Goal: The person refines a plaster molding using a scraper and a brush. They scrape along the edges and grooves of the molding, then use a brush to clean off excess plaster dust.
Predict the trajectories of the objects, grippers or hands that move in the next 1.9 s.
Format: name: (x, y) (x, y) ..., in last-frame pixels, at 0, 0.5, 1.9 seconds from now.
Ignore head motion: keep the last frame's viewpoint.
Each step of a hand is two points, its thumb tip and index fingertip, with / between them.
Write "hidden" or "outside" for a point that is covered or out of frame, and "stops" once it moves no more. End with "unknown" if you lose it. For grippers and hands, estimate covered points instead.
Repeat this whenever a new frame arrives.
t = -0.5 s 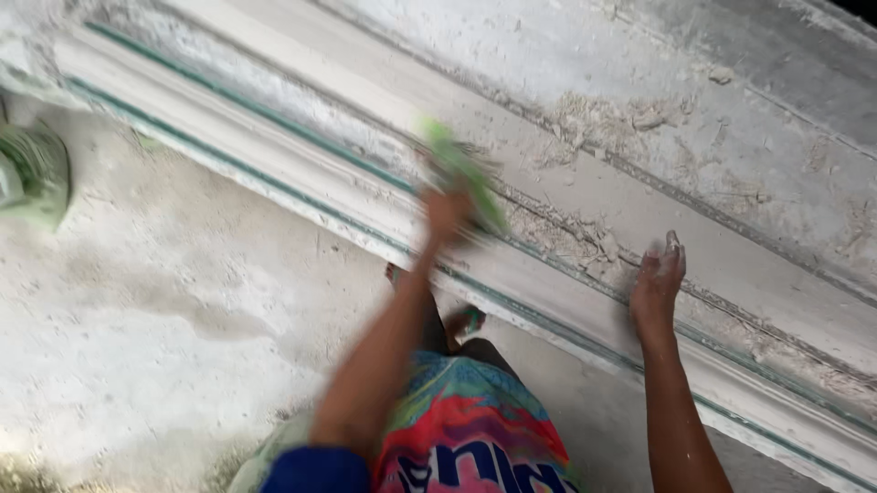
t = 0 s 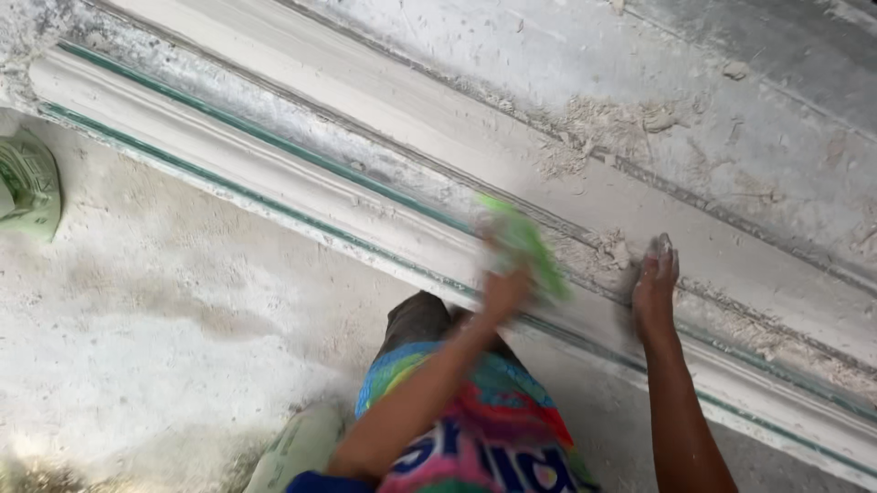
green scrub brush: (522, 249) (534, 209) (598, 78)
left hand: (498, 246)/(485, 224) (510, 211)/(479, 203) (603, 98)/(582, 97)
right hand: (653, 260)/(670, 255) (652, 225)/(669, 209) (830, 240)/(844, 226)

